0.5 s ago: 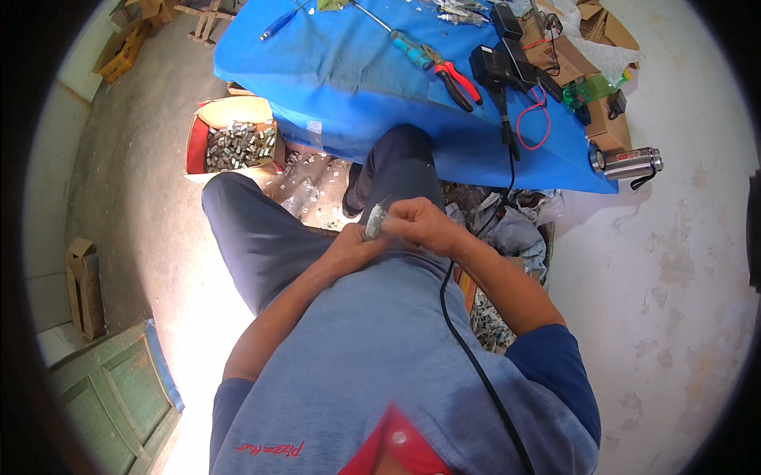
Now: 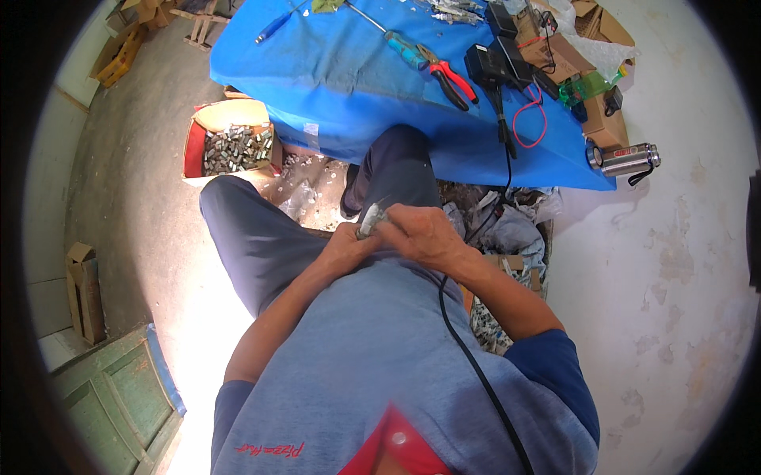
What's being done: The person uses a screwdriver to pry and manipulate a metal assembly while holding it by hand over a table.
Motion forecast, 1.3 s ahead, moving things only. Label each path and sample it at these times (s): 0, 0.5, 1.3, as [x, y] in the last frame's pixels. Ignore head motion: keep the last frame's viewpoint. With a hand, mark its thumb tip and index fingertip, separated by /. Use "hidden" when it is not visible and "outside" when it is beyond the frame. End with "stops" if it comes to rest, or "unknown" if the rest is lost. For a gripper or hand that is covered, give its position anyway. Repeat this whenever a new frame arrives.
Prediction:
small silvery metal assembly: [372, 221] [378, 222] [388, 223]
left hand: [384, 237]/[380, 249] [394, 243]/[388, 251] [404, 243]/[382, 259]
right hand: [383, 227]/[397, 225] [386, 231]/[388, 216] [401, 219]/[407, 213]

